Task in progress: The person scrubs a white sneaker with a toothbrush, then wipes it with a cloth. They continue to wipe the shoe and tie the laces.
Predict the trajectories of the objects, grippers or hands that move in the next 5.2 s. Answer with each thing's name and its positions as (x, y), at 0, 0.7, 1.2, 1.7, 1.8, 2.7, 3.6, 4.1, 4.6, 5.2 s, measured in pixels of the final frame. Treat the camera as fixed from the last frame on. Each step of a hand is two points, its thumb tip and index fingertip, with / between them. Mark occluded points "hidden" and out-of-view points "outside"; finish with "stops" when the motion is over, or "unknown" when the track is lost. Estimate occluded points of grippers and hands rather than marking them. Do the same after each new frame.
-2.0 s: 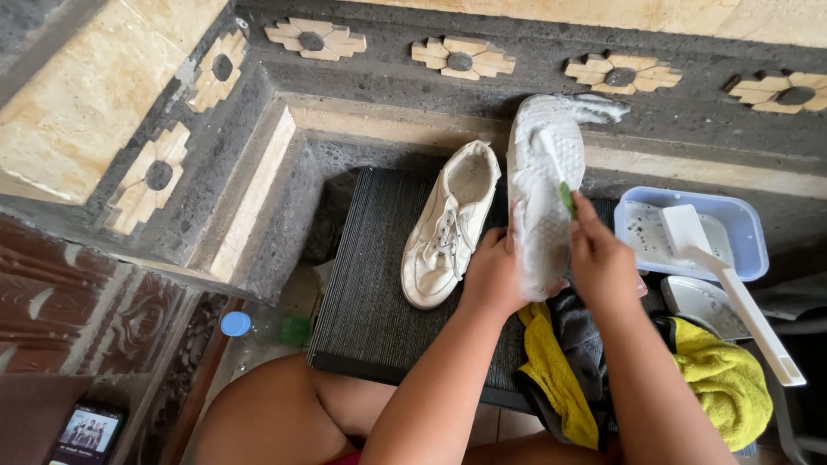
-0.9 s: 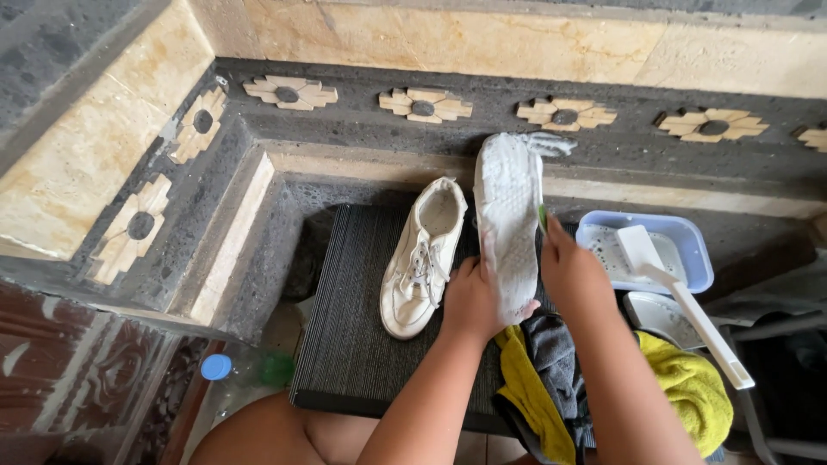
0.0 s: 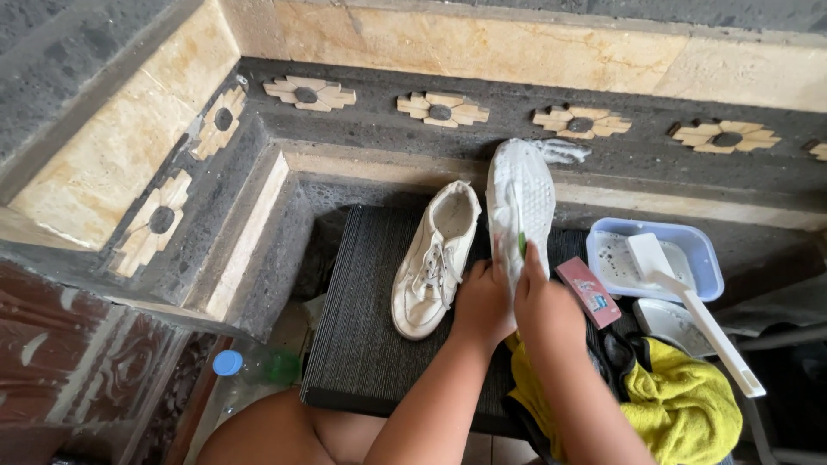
green and white toothbrush: (521, 236) (520, 235) (526, 258) (536, 252) (533, 277) (548, 247) (549, 298) (531, 305) (566, 287) (577, 276)
left hand: (500, 297)/(502, 259) (512, 306)/(500, 244) (510, 308)/(493, 243) (513, 305)/(499, 236) (515, 303)/(499, 240) (547, 313)/(518, 258) (578, 273)/(489, 237) (589, 277)/(531, 252) (554, 287)/(473, 228) (535, 286)/(513, 246)
right hand: (524, 277)/(532, 248) (525, 275)/(534, 244) (537, 309)/(543, 269) (552, 306)/(553, 263) (549, 327)/(549, 280) (568, 292)/(556, 260) (562, 350)/(562, 335) (539, 338)/(530, 357) (575, 324)/(541, 326) (584, 312)/(563, 311)

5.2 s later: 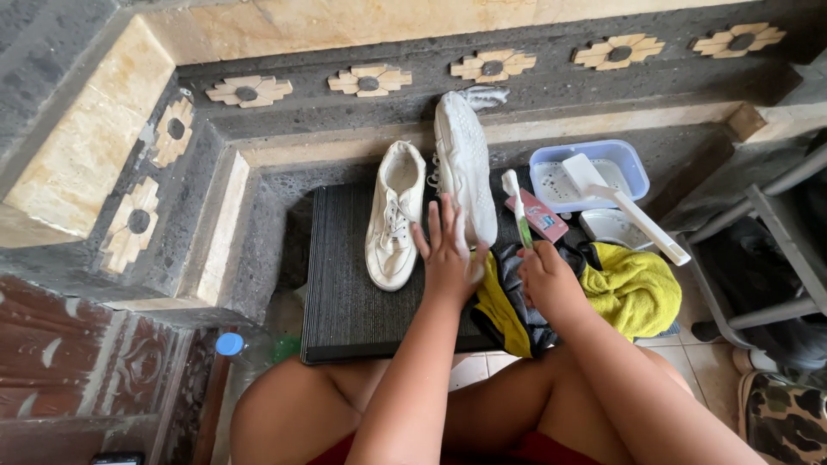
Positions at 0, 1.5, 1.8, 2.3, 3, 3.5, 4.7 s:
white sneaker with textured sole: (464, 168) (443, 174) (444, 174) (441, 178) stops
green and white toothbrush: (522, 222) (468, 255) (471, 258) (476, 258) (497, 256) (492, 264) (485, 274)
left hand: (487, 241)/(461, 208) (482, 245)/(428, 210) (477, 245)/(430, 214) (476, 249)/(431, 212) (481, 251)/(430, 214) (475, 259)/(428, 213) (471, 249)/(421, 215)
right hand: (533, 254)/(517, 258) (496, 284)/(480, 256) (499, 286)/(485, 259) (500, 287)/(490, 263) (521, 279)/(513, 259) (515, 287)/(507, 269) (508, 294)/(499, 276)

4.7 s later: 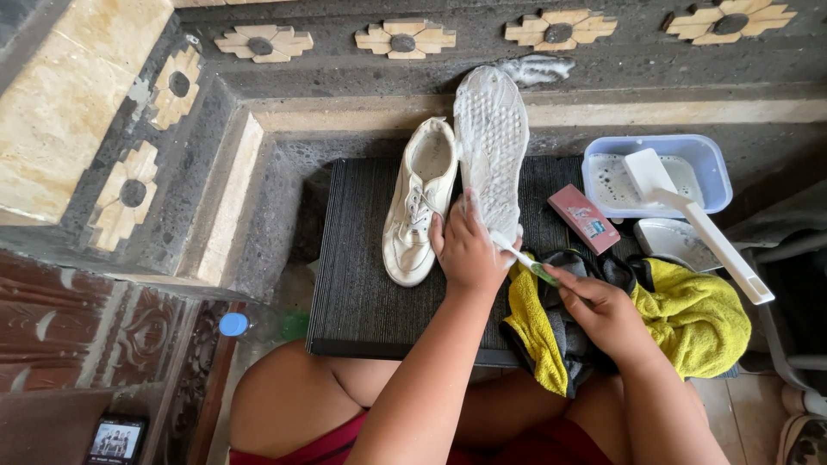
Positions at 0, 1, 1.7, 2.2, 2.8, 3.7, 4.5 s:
white sneaker with textured sole: (492, 155) (493, 169) (512, 163) (516, 166) (512, 173) stops
green and white toothbrush: (534, 266) (521, 228) (581, 202) stops
left hand: (520, 236)/(469, 193) (541, 250)/(472, 204) (552, 259)/(518, 210) (532, 200)/(499, 145) (473, 116)/(423, 66) (483, 176)/(455, 137) (446, 134)/(413, 84)
right hand: (558, 292)/(551, 270) (541, 251)/(527, 237) (590, 242)/(597, 209) (587, 241)/(593, 215) (587, 240)/(588, 216) (596, 240)/(597, 211) (591, 239)/(595, 211)

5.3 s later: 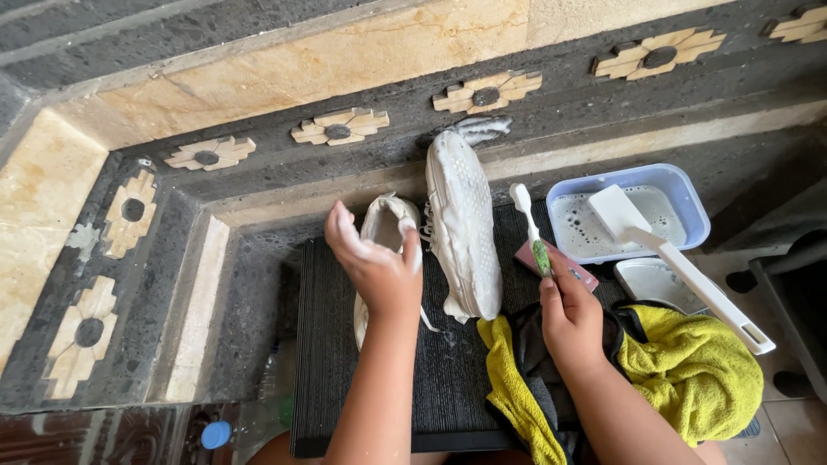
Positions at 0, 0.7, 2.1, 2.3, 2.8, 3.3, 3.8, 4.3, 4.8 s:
white sneaker with textured sole: (463, 225) (457, 213) (455, 211) (461, 207) (461, 200) (464, 205) (464, 201) (466, 208) (457, 213)
green and white toothbrush: (536, 242) (537, 235) (520, 279) (517, 277) (496, 261) (507, 277) (513, 261) (518, 243) (514, 239)
left hand: (402, 223)/(339, 206) (491, 291)/(413, 254) (485, 302)/(426, 254) (503, 293)/(433, 248) (465, 273)/(431, 242) (475, 280)/(435, 241) (487, 293)/(445, 240) (471, 280)/(446, 243) (481, 294)/(428, 248)
right hand: (552, 281)/(552, 251) (548, 274)/(546, 243) (509, 329)/(505, 284) (513, 355)/(509, 304) (479, 312)/(481, 264) (487, 338)/(493, 293) (462, 245)/(462, 197) (487, 313)/(491, 268) (496, 293)/(491, 245)

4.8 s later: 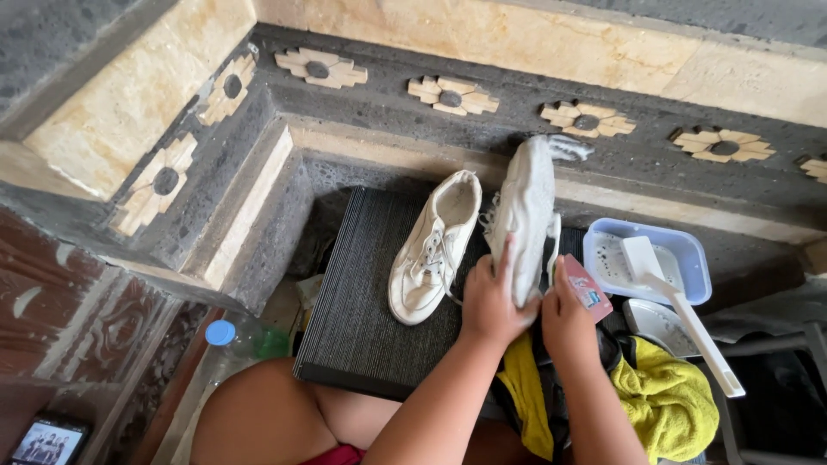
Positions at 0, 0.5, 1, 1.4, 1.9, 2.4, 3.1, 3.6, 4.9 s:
white sneaker with textured sole: (523, 217) (534, 220) (572, 211) (566, 218) (537, 220) (537, 221) (534, 231) (510, 220) (543, 243)
green and white toothbrush: (553, 260) (604, 279) (665, 298) (645, 286) stops
large white long-handled brush: (680, 301) (680, 301) (680, 301) (680, 301) (680, 301) (654, 284) (638, 274) (682, 307) (682, 307)
gray and yellow cloth: (535, 390) (535, 390) (535, 390) (535, 390) (535, 390) (535, 390) (535, 390) (535, 390) (566, 380)
left hand: (536, 294)/(510, 235) (516, 285)/(501, 245) (574, 285)/(592, 238) (542, 299)/(546, 257) (529, 305)/(498, 256) (521, 296)/(523, 277) (517, 300)/(509, 271) (484, 295)/(489, 279) (526, 318)/(520, 265)
right hand: (553, 297)/(562, 253) (597, 323)/(634, 292) (638, 318)/(709, 314) (617, 313)/(666, 298) (625, 315)/(638, 303) (650, 309)/(676, 302) (614, 292)/(628, 277) (563, 358)/(600, 330) (586, 337)/(596, 323)

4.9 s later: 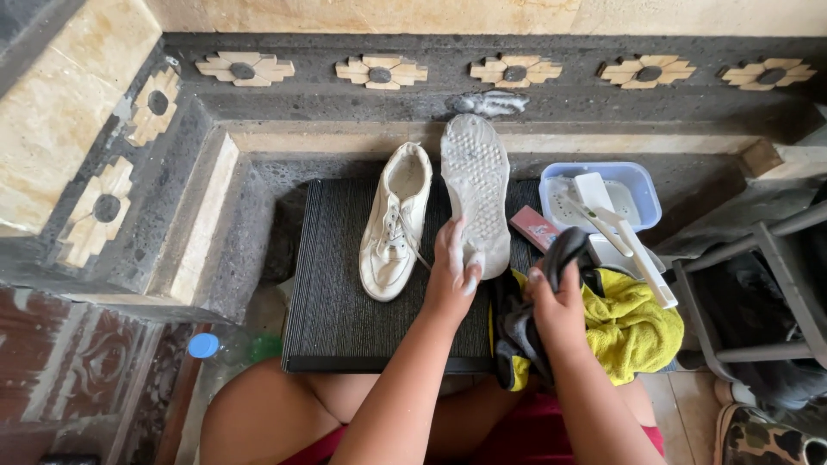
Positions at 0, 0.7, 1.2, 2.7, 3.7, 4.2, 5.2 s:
white sneaker with textured sole: (476, 194) (481, 194) (480, 190) (481, 190) (461, 186) (457, 186) (456, 178)
gray and yellow cloth: (525, 316) (510, 322) (507, 323) (482, 327) (507, 313) (517, 248) (511, 191)
left hand: (473, 266)/(460, 219) (488, 273)/(470, 208) (498, 278)/(447, 211) (477, 253)/(448, 205) (491, 264)/(439, 201) (489, 262)/(438, 198) (485, 258)/(437, 198)
right hand: (537, 274)/(544, 259) (505, 292)/(490, 272) (512, 287)/(506, 252) (477, 289)/(475, 250) (512, 245)/(506, 253) (513, 181)/(516, 178) (494, 146)/(479, 126)

